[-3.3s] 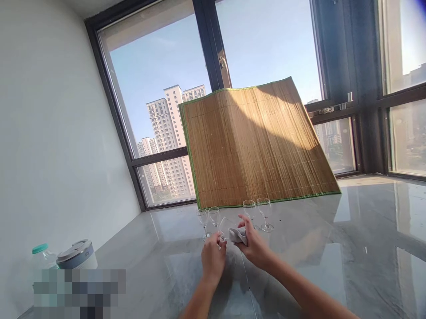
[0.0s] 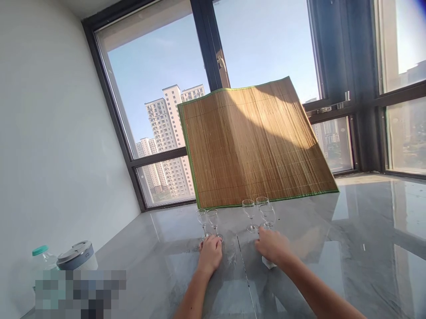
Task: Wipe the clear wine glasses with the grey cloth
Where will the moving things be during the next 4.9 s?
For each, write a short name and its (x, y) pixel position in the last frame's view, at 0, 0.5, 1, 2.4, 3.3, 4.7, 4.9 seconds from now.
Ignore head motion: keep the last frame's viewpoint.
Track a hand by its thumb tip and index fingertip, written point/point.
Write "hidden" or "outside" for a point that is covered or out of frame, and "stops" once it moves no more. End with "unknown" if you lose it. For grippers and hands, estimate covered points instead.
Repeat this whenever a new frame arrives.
grey cloth: (268, 261) (255, 249) (240, 243) (238, 240) (241, 233) (237, 237) (237, 238)
clear wine glass: (213, 220) (215, 225) (217, 230) (230, 242) (234, 238) (228, 227) (230, 228)
right hand: (262, 241)/(260, 239) (255, 254)/(250, 232) (251, 253)/(240, 229) (248, 246)/(234, 225) (248, 241)/(238, 222) (235, 238)/(238, 224) (236, 241)/(238, 226)

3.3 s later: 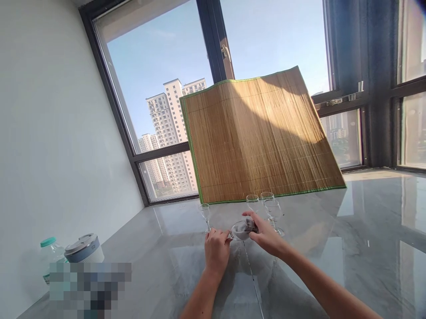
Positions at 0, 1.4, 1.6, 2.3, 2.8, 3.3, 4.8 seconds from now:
grey cloth: (245, 228) (241, 231) (241, 232) (248, 231) (253, 231) (256, 226) (260, 228)
clear wine glass: (238, 232) (232, 222) (235, 222) (244, 220) (251, 217) stops
right hand: (253, 236)/(242, 217) (240, 232)/(242, 219) (241, 235)/(242, 221) unknown

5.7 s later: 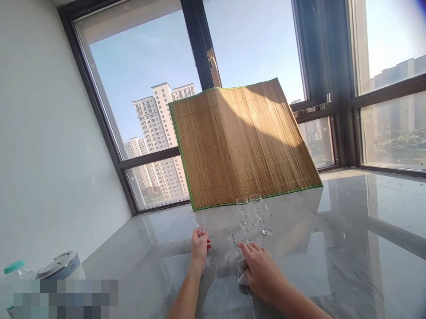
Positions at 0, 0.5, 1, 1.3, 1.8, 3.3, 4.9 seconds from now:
grey cloth: (244, 271) (237, 257) (221, 257) (224, 239) (228, 228) (225, 241) (296, 227)
clear wine glass: (200, 222) (203, 223) (204, 225) (208, 226) (224, 231) (217, 229) (260, 235)
left hand: (208, 232)/(204, 229) (209, 231)/(206, 230) (211, 232)/(209, 231) (212, 232)/(211, 232) (218, 241)/(221, 238) (217, 231)/(222, 234) (222, 236)/(228, 245)
right hand: (253, 268)/(237, 249) (244, 250)/(237, 241) (228, 261)/(224, 236) (229, 246)/(223, 226) (233, 234)/(228, 219) (232, 249)/(227, 222) (295, 228)/(301, 215)

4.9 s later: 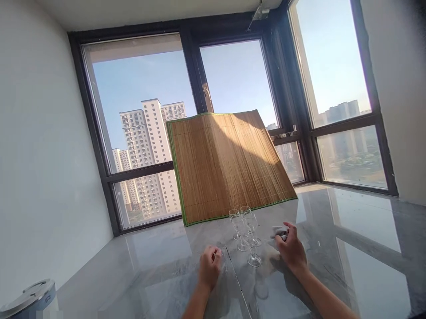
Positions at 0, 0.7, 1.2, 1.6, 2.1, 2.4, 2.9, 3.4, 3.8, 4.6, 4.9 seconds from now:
grey cloth: (280, 234) (276, 232) (276, 233) (273, 234) (272, 236) (272, 235) (271, 239) (268, 246) (263, 248) (256, 254) (249, 263)
clear wine glass: (252, 226) (252, 226) (252, 226) (252, 226) (252, 226) (252, 226) (252, 226) (252, 226) (252, 226) (244, 228) (234, 232)
clear wine glass: (239, 229) (239, 229) (239, 229) (239, 229) (239, 229) (236, 231) (208, 235) (201, 235) stops
clear wine glass: (252, 243) (252, 239) (206, 233) (198, 231) (199, 228) stops
left hand: (218, 247)/(223, 256) (263, 275)/(262, 259) (215, 253)/(215, 250) (216, 249)/(214, 250) (256, 262)/(249, 244) (255, 261)/(249, 248) (226, 259)/(218, 257) (219, 258)/(212, 255) (216, 257)/(208, 246) (217, 250)/(213, 250) (242, 256)/(242, 249)
right hand: (280, 235)/(283, 223) (277, 234)/(278, 223) (278, 234)/(278, 225) (275, 236)/(273, 228) (274, 237)/(271, 231) (274, 237)/(271, 231) (275, 238)/(271, 232) (271, 243)/(266, 238) (265, 251)/(255, 243) (263, 260)/(250, 253) (256, 268)/(244, 264)

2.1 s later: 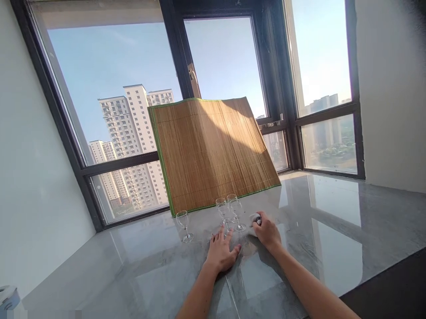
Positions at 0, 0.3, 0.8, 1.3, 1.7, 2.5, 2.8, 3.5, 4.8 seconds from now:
grey cloth: (256, 221) (255, 220) (255, 224) (252, 230) (247, 233) (240, 239) (232, 248) (254, 228) (264, 229)
clear wine glass: (236, 212) (236, 212) (236, 212) (236, 212) (236, 212) (229, 216) (218, 220) (185, 230) (184, 234)
clear wine glass: (226, 217) (221, 219) (194, 224) (187, 225) (187, 224) (183, 225) stops
left hand: (240, 246)/(234, 229) (238, 245)/(234, 234) (212, 246)/(205, 244) (204, 246)/(199, 242) (202, 244)/(195, 235) (202, 238)/(200, 238) (226, 242)/(227, 235) (205, 253)/(200, 252) (214, 240)/(210, 236)
right hand: (257, 221)/(254, 216) (257, 222)/(254, 216) (258, 222)/(255, 217) (254, 228)/(250, 223) (249, 235)/(240, 229) (246, 243)/(234, 238) (239, 252)/(228, 249) (256, 226)/(250, 216) (221, 231)/(222, 227)

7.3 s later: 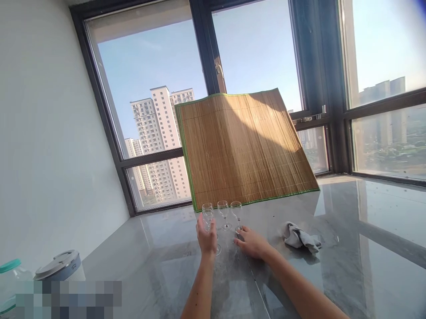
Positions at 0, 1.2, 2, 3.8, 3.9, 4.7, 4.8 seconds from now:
grey cloth: (302, 238) (298, 235) (251, 228) (248, 232) (248, 233) (276, 219) (276, 220)
clear wine glass: (210, 229) (210, 226) (234, 224) (239, 224) (243, 225) (264, 214) (264, 214)
clear wine glass: (236, 214) (221, 220) stops
left hand: (211, 219)/(202, 213) (215, 224)/(204, 229) (234, 232)/(228, 223) unknown
right hand: (235, 239)/(237, 232) (289, 236)/(285, 230) (247, 234)/(248, 217) (242, 236)/(244, 224) (240, 238)/(243, 225) (271, 222)/(281, 212) (272, 222)/(282, 212)

